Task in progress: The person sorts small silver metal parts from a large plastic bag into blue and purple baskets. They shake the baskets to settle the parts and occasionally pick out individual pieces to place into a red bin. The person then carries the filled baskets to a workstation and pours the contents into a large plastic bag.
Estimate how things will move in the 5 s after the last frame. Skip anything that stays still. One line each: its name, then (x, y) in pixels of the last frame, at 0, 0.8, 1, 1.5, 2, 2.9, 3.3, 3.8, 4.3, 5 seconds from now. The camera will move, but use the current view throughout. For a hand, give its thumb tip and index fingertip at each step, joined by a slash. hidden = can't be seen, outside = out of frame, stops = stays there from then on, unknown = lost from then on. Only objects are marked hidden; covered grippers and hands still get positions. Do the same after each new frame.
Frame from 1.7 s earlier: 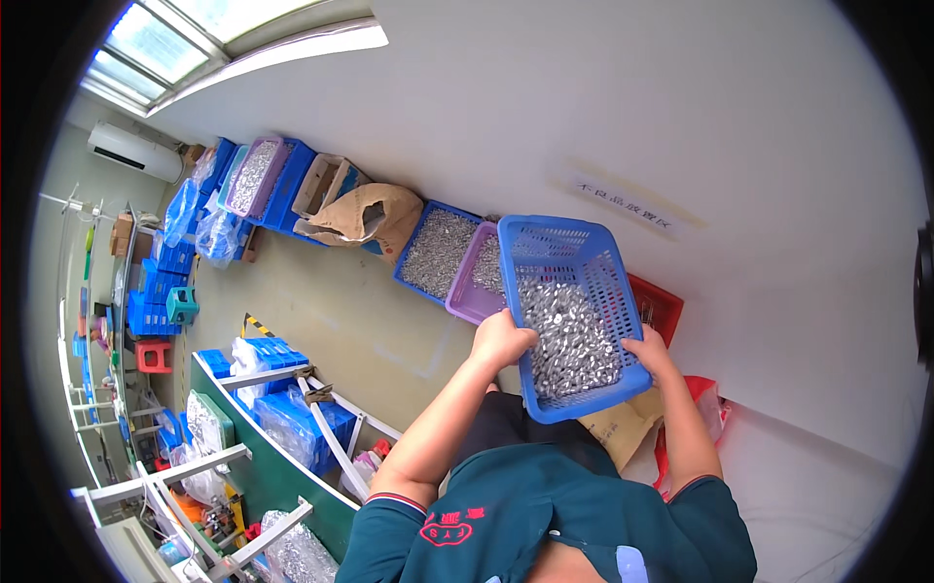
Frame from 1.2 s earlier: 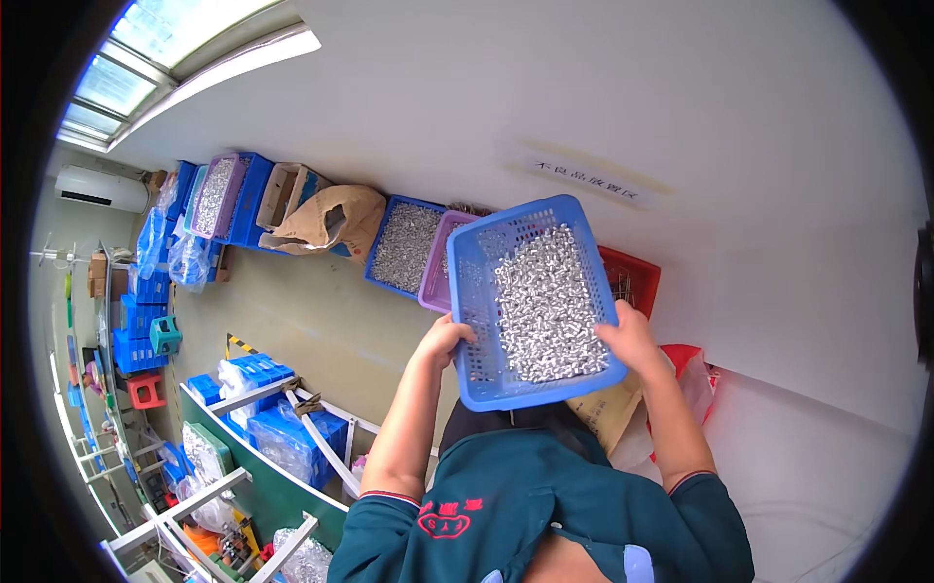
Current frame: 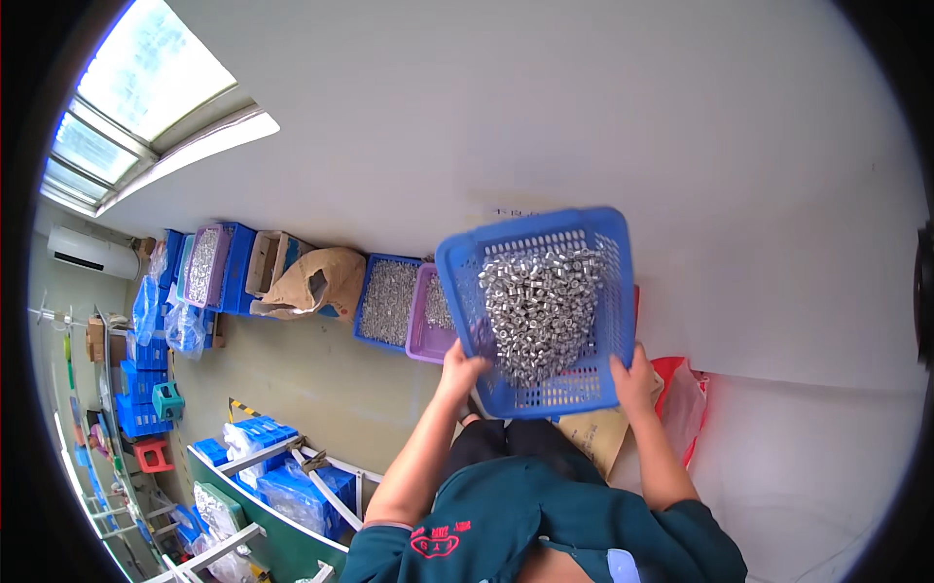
blue perforated plastic basket: (540, 313) (537, 330) (545, 334) (542, 340) (537, 358) (542, 349) (534, 352) (497, 370) (452, 389) (507, 359)
left hand: (489, 364)/(483, 331) (490, 373)/(486, 348) (492, 381)/(481, 347) (488, 365)/(480, 347) (482, 383)/(483, 367) (492, 386)/(486, 358) (493, 392)/(484, 359) (457, 413)/(447, 385) (417, 432)/(408, 405) (453, 392)/(451, 364)
right hand: (616, 356)/(624, 349) (610, 360)/(617, 352) (617, 365)/(624, 359) (604, 372)/(606, 362) (601, 385)/(602, 376) (609, 372)/(614, 361) (579, 358)/(577, 351) (546, 335)/(549, 337) (552, 310)/(558, 301) (566, 354)/(572, 346)

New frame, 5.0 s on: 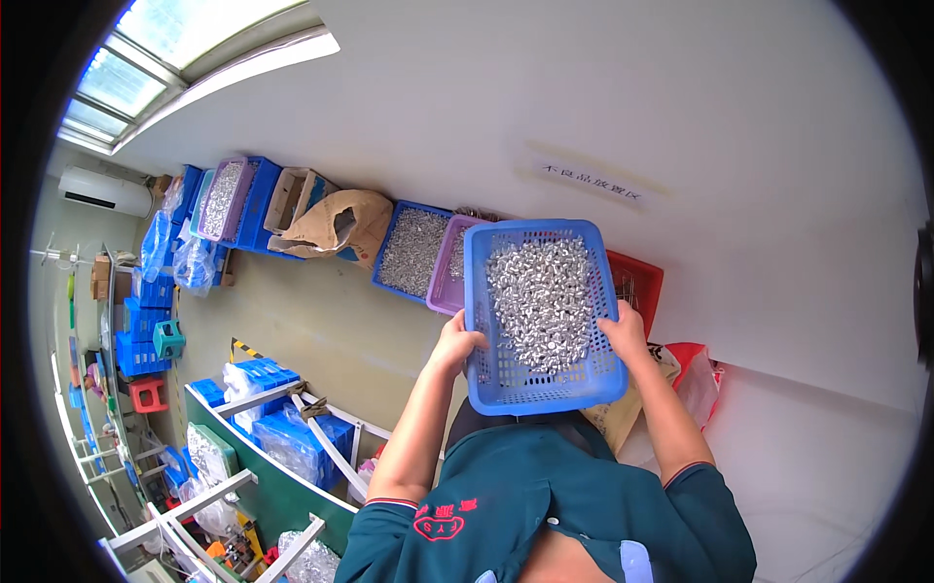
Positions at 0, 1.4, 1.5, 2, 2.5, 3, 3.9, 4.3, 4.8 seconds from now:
blue perforated plastic basket: (543, 316) (454, 329) (442, 333) (448, 313) (557, 295) (591, 308) (479, 338) (410, 431) (392, 499)
left hand: (484, 343)/(484, 314) (410, 365)/(406, 340) (398, 369)/(394, 344) (403, 369)/(394, 331) (491, 337)/(489, 294) (524, 341)/(526, 299) (445, 400)/(421, 364) (419, 484)/(392, 465) (412, 537)/(387, 521)
right hand: (601, 320)/(606, 313) (582, 280)/(590, 276) (586, 284)/(594, 275) (518, 293)/(526, 289) (626, 303)/(632, 298) (651, 329)/(659, 328) (549, 318)/(550, 305) (378, 429)/(354, 429) (358, 480)/(354, 478)

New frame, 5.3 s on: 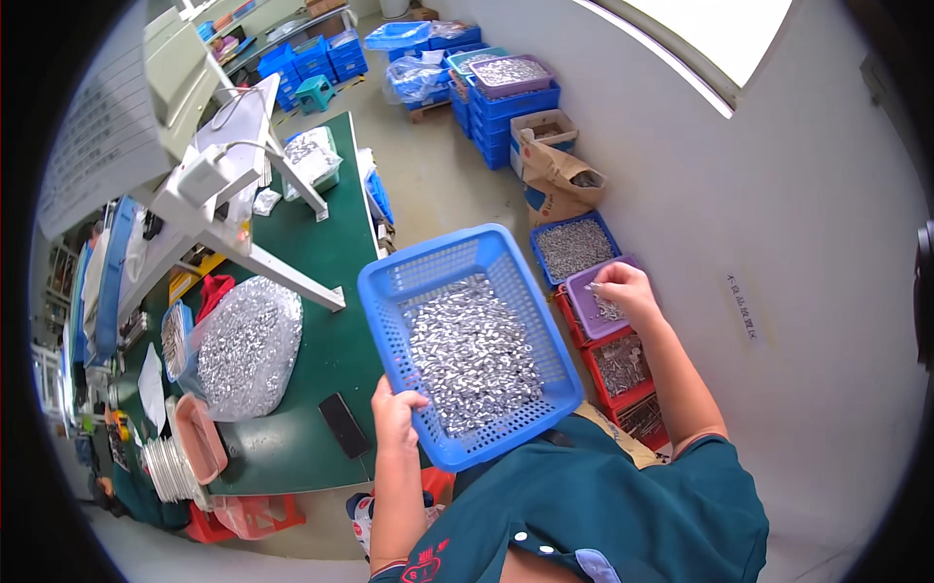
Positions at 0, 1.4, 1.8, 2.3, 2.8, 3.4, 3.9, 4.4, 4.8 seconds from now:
blue perforated plastic basket: (470, 345) (244, 409) (217, 399) (220, 374) (209, 357) (196, 371) (185, 393) (220, 407) (199, 374)
left hand: (421, 399)/(409, 366) (216, 458)/(208, 443) (181, 420)/(173, 400) (180, 346)/(180, 359) (166, 321)/(174, 328) (172, 329)/(157, 322) (158, 391)/(146, 383) (171, 475)/(178, 460) (172, 429)/(163, 409)
right hand: (599, 289)/(600, 285) (320, 378)/(297, 342) (274, 389)/(264, 366) (279, 380)/(269, 365) (266, 376)/(257, 362) (248, 398)/(240, 389) (256, 421)/(243, 403) (278, 405)/(262, 372) (279, 397)/(265, 374)

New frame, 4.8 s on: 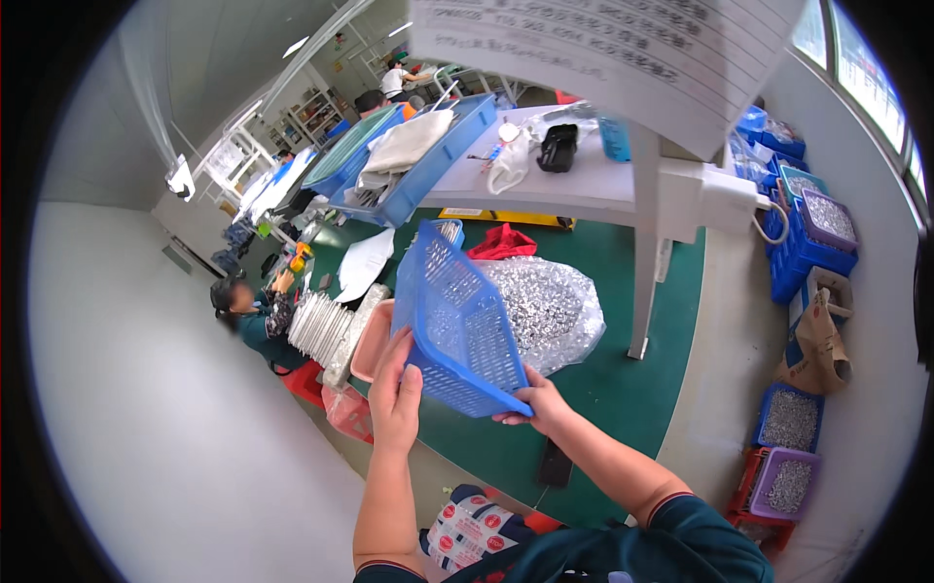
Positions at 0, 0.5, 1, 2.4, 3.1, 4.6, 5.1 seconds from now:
blue perforated plastic basket: (457, 324) (487, 393) (717, 472) (797, 421) stops
purple plastic basket: (785, 484) (785, 484) (785, 484) (785, 484) (786, 490) (815, 433) (808, 456)
left hand: (408, 366)/(404, 335) (416, 458)/(425, 437) (763, 531)/(749, 508) (739, 432)/(731, 434) (774, 468)/(773, 463) (780, 448)/(778, 455) (774, 458)/(769, 465)
right hand: (514, 397)/(511, 364) (581, 449)/(569, 403) (757, 524)/(753, 480) (773, 445)/(778, 458) (764, 535)/(764, 537) (847, 392)/(847, 397) (845, 445)/(844, 449)

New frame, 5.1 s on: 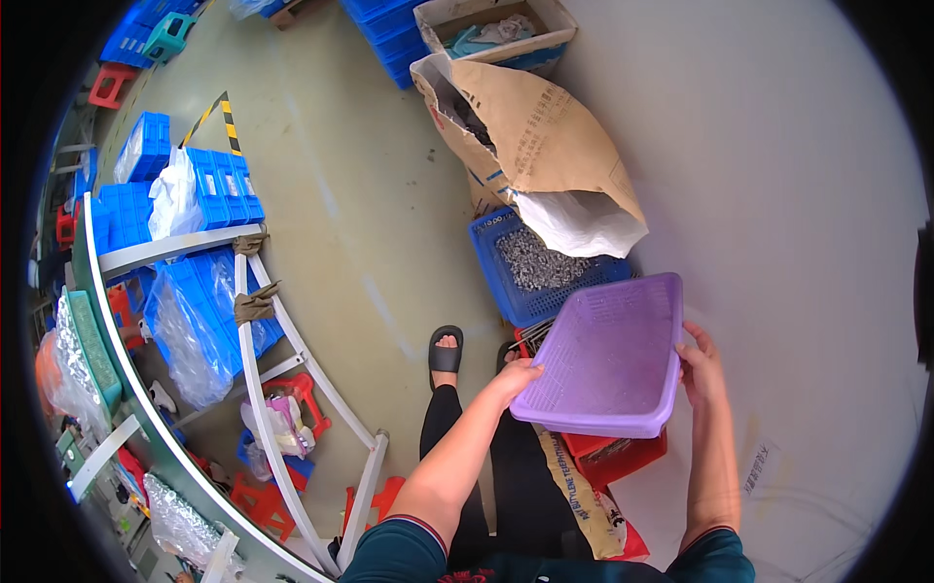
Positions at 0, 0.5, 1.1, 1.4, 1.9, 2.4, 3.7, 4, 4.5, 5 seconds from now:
blue perforated plastic basket: (543, 265) (543, 265) (543, 265) (543, 265) (543, 265) (543, 265) (619, 476) (633, 487) (635, 494) (659, 488)
purple plastic basket: (606, 354) (533, 434) (432, 9) outside outside (511, 11) stops
left hand: (543, 369)/(546, 369) (422, 480)/(412, 457) (332, 179)/(320, 157) (393, 39)/(388, 39) (388, 52)/(386, 57) (456, 243)/(451, 230) (604, 459)/(602, 453) (620, 471)/(615, 463) (621, 449)/(602, 448) (649, 462)/(630, 469)
right hand: (680, 347)/(683, 327) (596, 448)/(590, 429) (511, 194)/(532, 154) (534, 314)/(535, 303) (501, 391)/(501, 386) (539, 317)/(545, 324) (594, 505)/(596, 502) (606, 518)/(614, 512) (623, 528)/(630, 524) (630, 516)/(636, 513)

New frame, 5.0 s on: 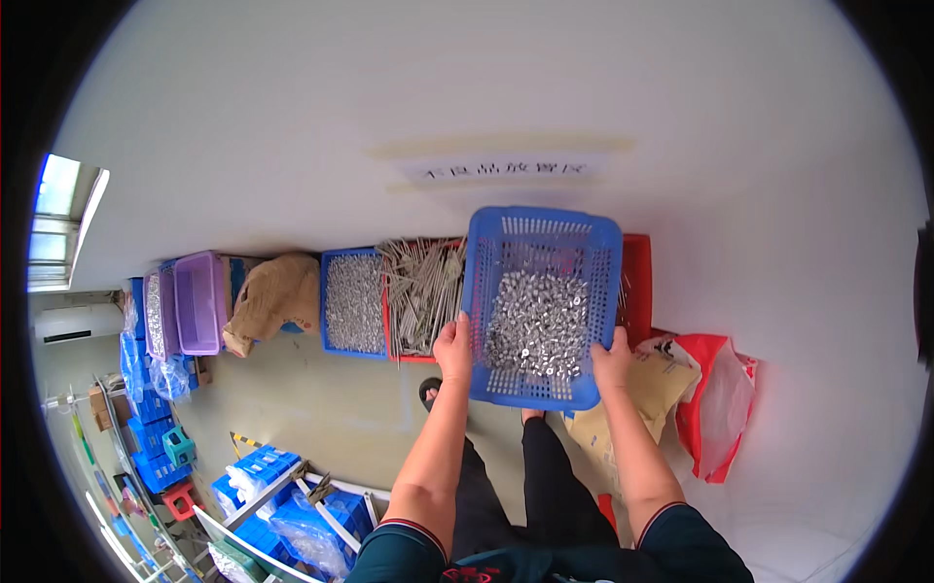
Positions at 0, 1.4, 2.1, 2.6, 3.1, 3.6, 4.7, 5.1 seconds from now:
blue perforated plastic basket: (540, 308) (528, 325) (516, 322) (520, 333) (523, 321) (515, 329) (518, 324) (477, 344)
left hand: (458, 321)/(465, 343) (441, 361)/(457, 372) (445, 346)/(460, 352) (451, 356)/(463, 362) (452, 352)/(469, 354) (442, 365)/(458, 372) (441, 361)/(453, 369) (413, 379)/(423, 381)
right hand: (598, 350)/(605, 339) (591, 351)/(594, 338) (580, 347)/(580, 334) (581, 349)/(580, 338) (588, 347)/(593, 341) (585, 358)/(585, 346) (583, 352)/(586, 342) (541, 373)/(549, 374)

